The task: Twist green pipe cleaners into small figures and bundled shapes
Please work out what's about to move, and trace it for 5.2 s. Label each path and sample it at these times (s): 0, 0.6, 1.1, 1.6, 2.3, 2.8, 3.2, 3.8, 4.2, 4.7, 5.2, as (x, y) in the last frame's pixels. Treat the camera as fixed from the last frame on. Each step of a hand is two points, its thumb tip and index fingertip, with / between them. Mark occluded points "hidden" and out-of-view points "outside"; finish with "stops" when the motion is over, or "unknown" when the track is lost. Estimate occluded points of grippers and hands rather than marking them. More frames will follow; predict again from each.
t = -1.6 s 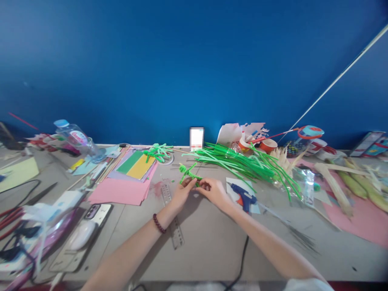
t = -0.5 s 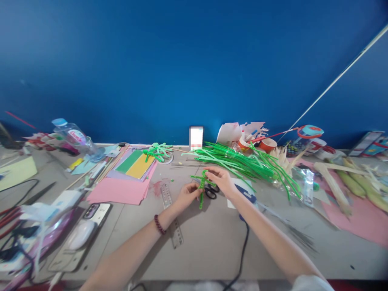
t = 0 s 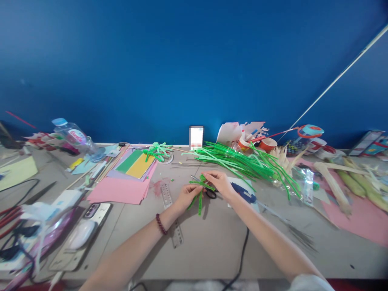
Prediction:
left hand: (204, 187)/(206, 192) (203, 185)/(204, 190) (200, 186)/(202, 186) (193, 187)/(197, 183) (197, 186)/(200, 187) (201, 186)/(201, 195) (204, 187)/(203, 194) (202, 185)/(202, 192) (199, 181)/(205, 190) (201, 184)/(203, 192) (203, 187)/(203, 186)
right hand: (204, 174)/(201, 174) (202, 179)/(200, 175) (201, 184)/(197, 174) (199, 192)/(193, 186) (205, 182)/(198, 181) (204, 179)/(200, 172) (204, 176)/(201, 174) (205, 180)/(200, 170) (206, 182)/(201, 183) (205, 185)/(202, 185) (207, 180)/(198, 176)

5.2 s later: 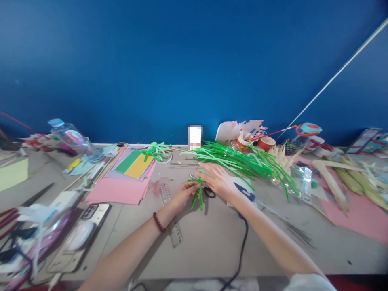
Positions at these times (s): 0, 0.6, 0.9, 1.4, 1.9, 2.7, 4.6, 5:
left hand: (201, 186)/(202, 185) (196, 180)/(201, 182) (200, 185)/(202, 182) (197, 182)/(198, 186) (199, 188)/(201, 192) (199, 187)/(202, 182) (197, 181)/(198, 183) (198, 181)/(197, 185)
right hand: (206, 179)/(197, 175) (206, 175)/(204, 174) (207, 173)/(206, 172) (204, 178)/(204, 179) (203, 184)/(195, 178) (202, 182)/(196, 189) (201, 180)/(200, 180) (200, 179)/(199, 179)

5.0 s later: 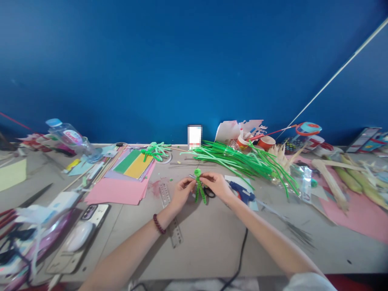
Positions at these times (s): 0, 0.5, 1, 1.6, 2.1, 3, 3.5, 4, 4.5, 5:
left hand: (197, 181)/(197, 185) (194, 182)/(196, 182) (193, 184)/(195, 184) (193, 181)/(195, 184) (196, 180)/(196, 182) (199, 183)/(198, 184) (199, 185)/(198, 185) (192, 177)/(193, 179) (197, 182)/(195, 182) (194, 178)/(189, 178)
right hand: (200, 179)/(199, 178) (198, 181)/(198, 182) (198, 183)/(198, 182) (198, 182)/(199, 181) (199, 180)/(198, 179) (202, 181)/(198, 182) (202, 183)/(200, 187) (200, 177)/(199, 182) (202, 178)/(202, 179) (201, 178)/(201, 178)

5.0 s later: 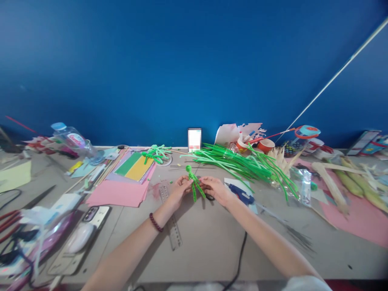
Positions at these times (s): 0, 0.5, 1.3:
green pipe cleaner stick figure: (194, 179) (179, 157) (174, 140)
left hand: (193, 181)/(189, 181) (180, 161)/(178, 158) (173, 142)/(173, 142)

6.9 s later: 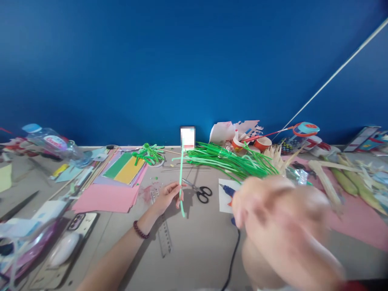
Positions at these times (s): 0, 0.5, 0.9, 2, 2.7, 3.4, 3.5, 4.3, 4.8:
pale mint green pipe cleaner: (181, 178) (182, 183) (186, 186) (183, 203) (186, 191) (186, 189) (186, 188) (185, 187) (184, 185)
left hand: (182, 187)/(187, 187) (183, 188)/(187, 191) (186, 191)/(191, 188) (183, 188)/(187, 187) (185, 189)/(187, 190) (186, 195)/(188, 186) (185, 194)/(188, 186) (182, 191)/(185, 188) (179, 190)/(183, 186)

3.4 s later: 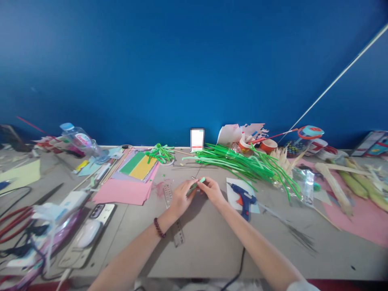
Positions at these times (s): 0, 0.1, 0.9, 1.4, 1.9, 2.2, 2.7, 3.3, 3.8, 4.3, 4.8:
left hand: (197, 189)/(199, 182) (196, 189)/(199, 182) (193, 186)/(196, 183) stops
right hand: (198, 183)/(198, 183) (198, 182)/(198, 182) (198, 182)/(198, 180) (197, 182)/(195, 179) (198, 184)/(194, 178) (198, 185)/(194, 179) (198, 186)/(192, 180) (196, 184)/(195, 183) (200, 179)/(200, 182) (204, 177)/(204, 180) (211, 173)/(211, 175)

